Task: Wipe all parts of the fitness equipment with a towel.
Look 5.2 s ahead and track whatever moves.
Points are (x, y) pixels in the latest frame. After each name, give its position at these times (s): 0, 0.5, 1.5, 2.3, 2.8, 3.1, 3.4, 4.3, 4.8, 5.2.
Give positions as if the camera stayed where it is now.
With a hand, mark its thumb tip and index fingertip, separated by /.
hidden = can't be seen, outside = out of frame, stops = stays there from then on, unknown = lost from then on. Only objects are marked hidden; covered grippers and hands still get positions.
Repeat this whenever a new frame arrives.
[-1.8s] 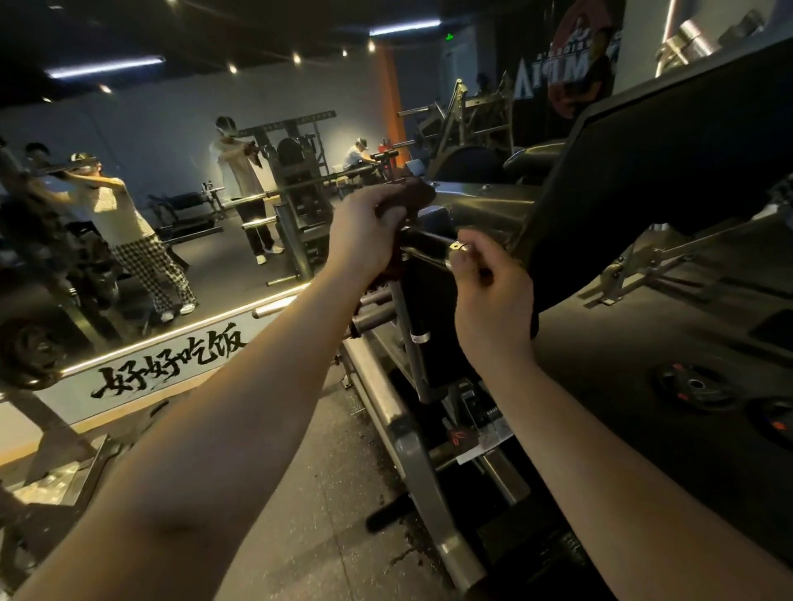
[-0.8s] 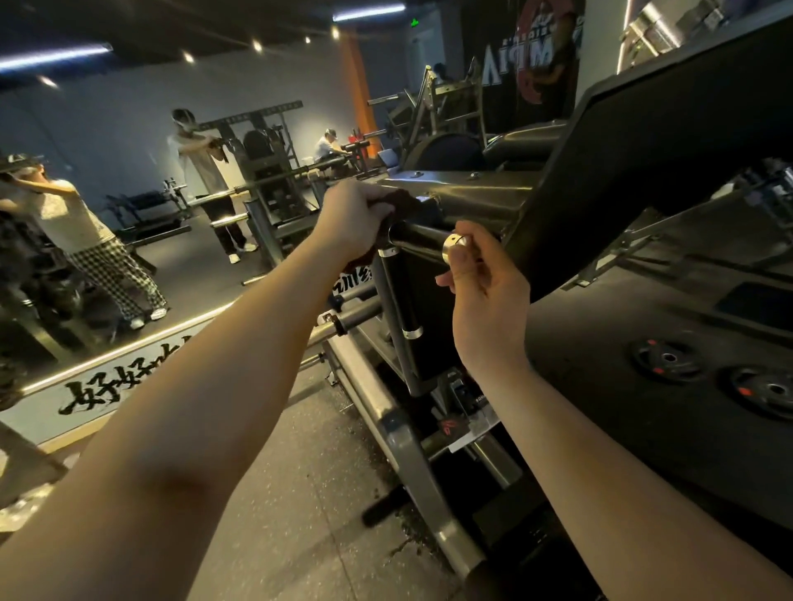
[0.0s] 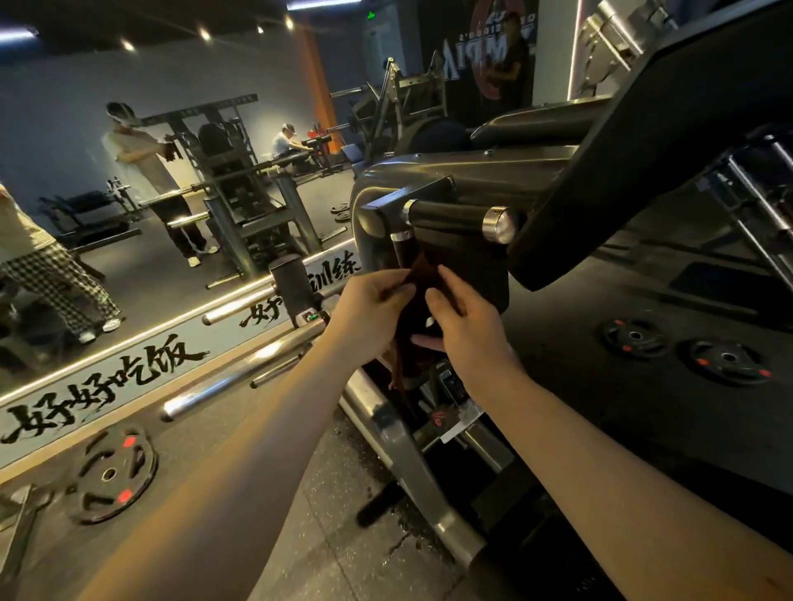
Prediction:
brown towel: (415, 316) (409, 262) (423, 308) (428, 343) (395, 328) (384, 277) (392, 271) (418, 338) (404, 325) (401, 393)
left hand: (408, 287)/(430, 280) (388, 249)/(401, 249) (402, 286)/(403, 278) (408, 320)/(409, 308) (399, 318)/(391, 300) (386, 256)/(380, 242) (398, 274)/(399, 270) (420, 329)/(414, 312) (406, 328)/(405, 302) (401, 384)/(400, 365)
right hand: (432, 294)/(436, 265) (420, 244)/(408, 250) (430, 294)/(426, 295) (434, 329)/(428, 318) (412, 310)/(394, 299) (434, 299)/(430, 268) (439, 318)/(432, 292) (446, 334)/(433, 306) (440, 335)/(424, 303) (432, 359)/(426, 339)

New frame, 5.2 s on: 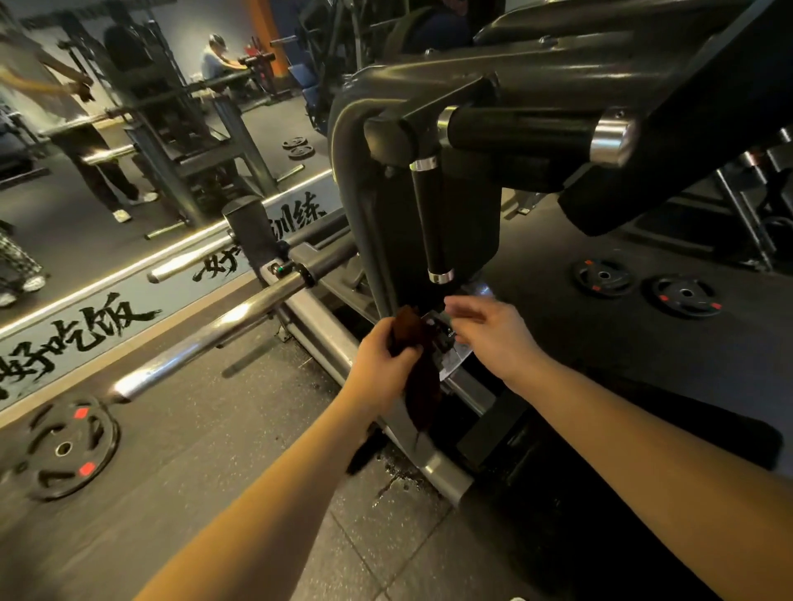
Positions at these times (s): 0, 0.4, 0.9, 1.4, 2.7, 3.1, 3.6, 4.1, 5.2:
brown towel: (416, 362) (374, 362) (315, 360) (291, 350) (261, 296) (232, 290) (232, 313) (189, 339) (186, 334)
left hand: (417, 351)/(412, 328) (367, 342)/(374, 319) (299, 331)/(304, 319) (272, 332)/(272, 320) (240, 300)/(250, 297) (193, 335)/(191, 335) (154, 365)/(151, 367) (128, 383)/(128, 379) (116, 390)/(115, 386)
right hand: (454, 321)/(444, 297) (384, 335)/(383, 314) (331, 315)/(328, 320) (310, 324)/(319, 306) (265, 287)/(270, 280) (226, 294)/(228, 284) (221, 329)/(215, 321) (179, 369)/(163, 342) (171, 349)/(170, 342)

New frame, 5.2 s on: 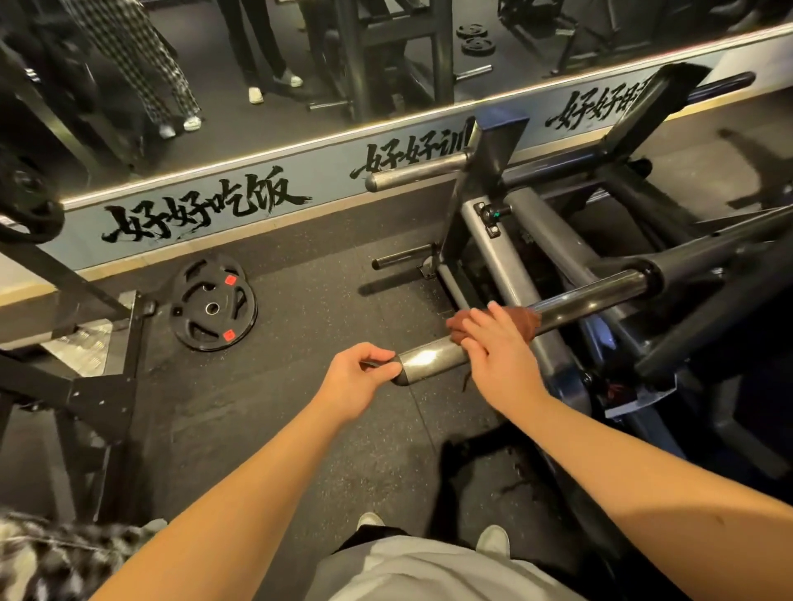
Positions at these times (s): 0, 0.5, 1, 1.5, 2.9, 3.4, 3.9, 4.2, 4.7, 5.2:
brown towel: (496, 323) (439, 346) (510, 324) (506, 320) (576, 301) (598, 289) (624, 279) (570, 322) (538, 308) (581, 248)
left hand: (397, 366)/(394, 359) (390, 365)/(390, 360) (396, 365)/(393, 359) (393, 366)/(392, 360) (510, 333)/(505, 314) (512, 335)/(505, 317) (514, 335)/(508, 317) (527, 319)/(519, 321) (550, 281)/(550, 269) (573, 234)/(584, 213)
right hand: (474, 338)/(464, 322) (417, 379)/(412, 351) (469, 336)/(453, 329) (454, 320)/(452, 328) (553, 328)/(560, 296) (576, 315)/(588, 279) (618, 298)/(614, 274) (574, 314)/(571, 292) (565, 274)/(556, 264) (574, 322)/(601, 299)

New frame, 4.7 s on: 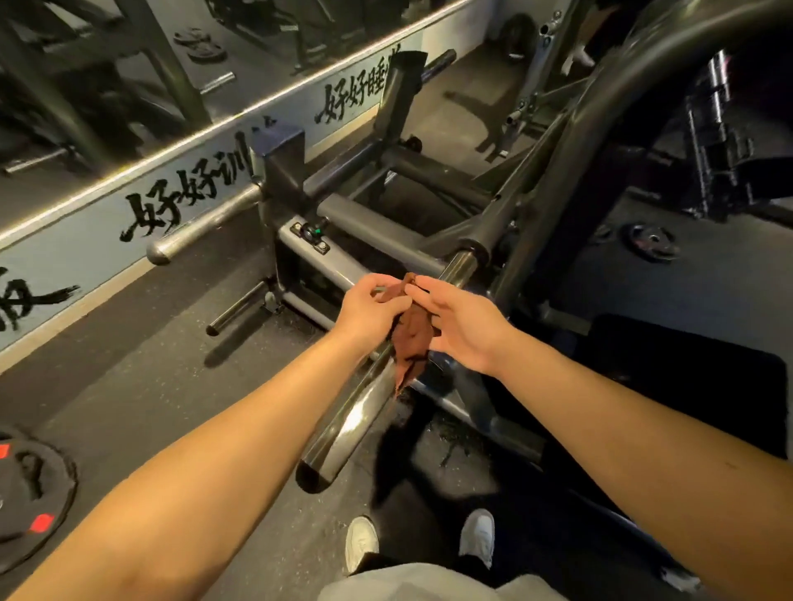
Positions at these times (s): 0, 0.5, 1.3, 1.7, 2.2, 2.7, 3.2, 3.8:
brown towel: (411, 332) (418, 257) (403, 318) (333, 405) (379, 362) (384, 387) (446, 361) (413, 380)
left hand: (409, 300)/(402, 288) (405, 246)/(405, 224) (409, 311)/(419, 323) (345, 412)/(347, 405) (385, 385)/(375, 370) (390, 399)/(388, 370) (420, 363)/(446, 324) (404, 351)/(411, 347)
right hand: (421, 293)/(406, 283) (445, 327)/(453, 293) (435, 341)/(432, 312) (425, 358)/(423, 324) (423, 372)/(415, 345) (404, 372)/(390, 378) (460, 349)/(444, 334) (428, 358)/(409, 357)

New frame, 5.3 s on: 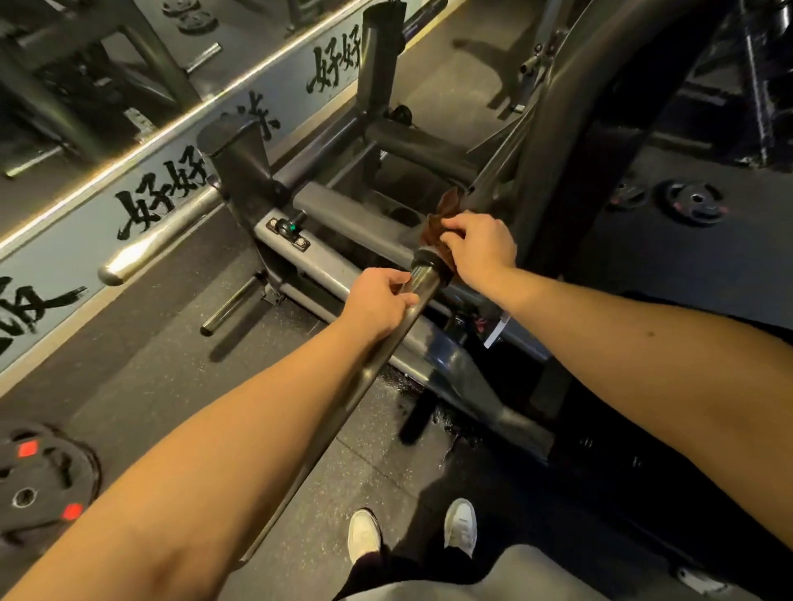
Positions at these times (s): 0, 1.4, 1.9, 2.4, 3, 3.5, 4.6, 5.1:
brown towel: (441, 226) (583, 331) (720, 396) (658, 441) (613, 456) (570, 474) (547, 464) (547, 482)
left hand: (413, 296)/(407, 277) (581, 287)/(555, 290) (761, 339)/(729, 326) (680, 425)/(662, 394) (619, 384)/(611, 404) (648, 395)/(627, 413) (500, 437)/(506, 456) (482, 437)/(484, 422)
right hand: (443, 231)/(442, 220) (669, 294)/(622, 300) (774, 384)/(754, 358) (726, 429)/(715, 402) (640, 436)/(645, 464) (573, 477)/(569, 458) (615, 434)/(586, 416) (637, 446)/(616, 435)

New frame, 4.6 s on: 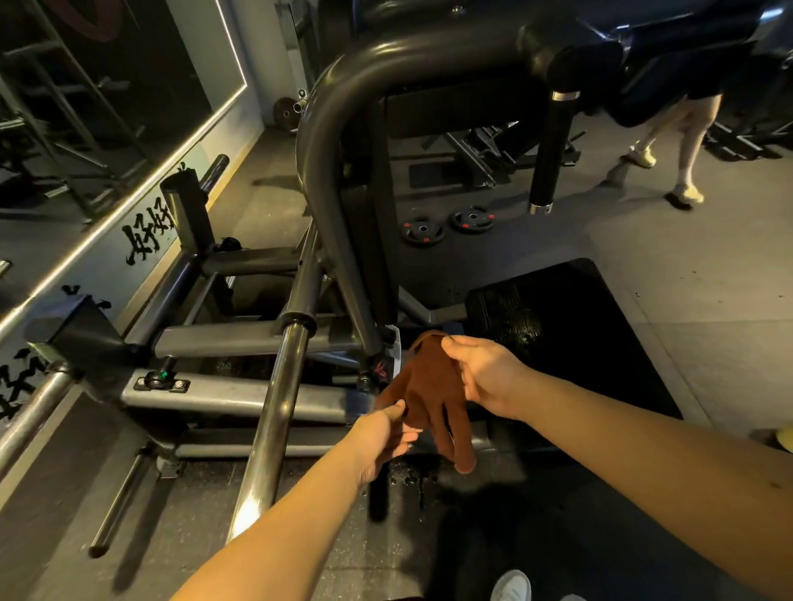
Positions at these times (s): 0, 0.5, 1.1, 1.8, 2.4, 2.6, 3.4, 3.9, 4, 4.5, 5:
brown towel: (432, 397) (439, 408) (433, 420) (434, 412) (430, 413) (433, 410) (465, 307) (523, 143) (562, 79) outside outside
left hand: (402, 407)/(415, 418) (392, 416)/(387, 405) (381, 396)/(357, 357) (403, 385)/(391, 396) (441, 407)/(435, 396) (422, 388)/(432, 388) (455, 267)/(451, 264) (547, 28)/(546, 40) outside outside outside
right hand: (443, 343)/(428, 347) (458, 343)/(446, 345) (466, 383)/(491, 371) (464, 390)/(472, 402) (453, 384)/(437, 386) (466, 380)/(453, 368) (457, 306)/(468, 284) (530, 97)/(533, 92) (570, 31)/(578, 27) outside outside

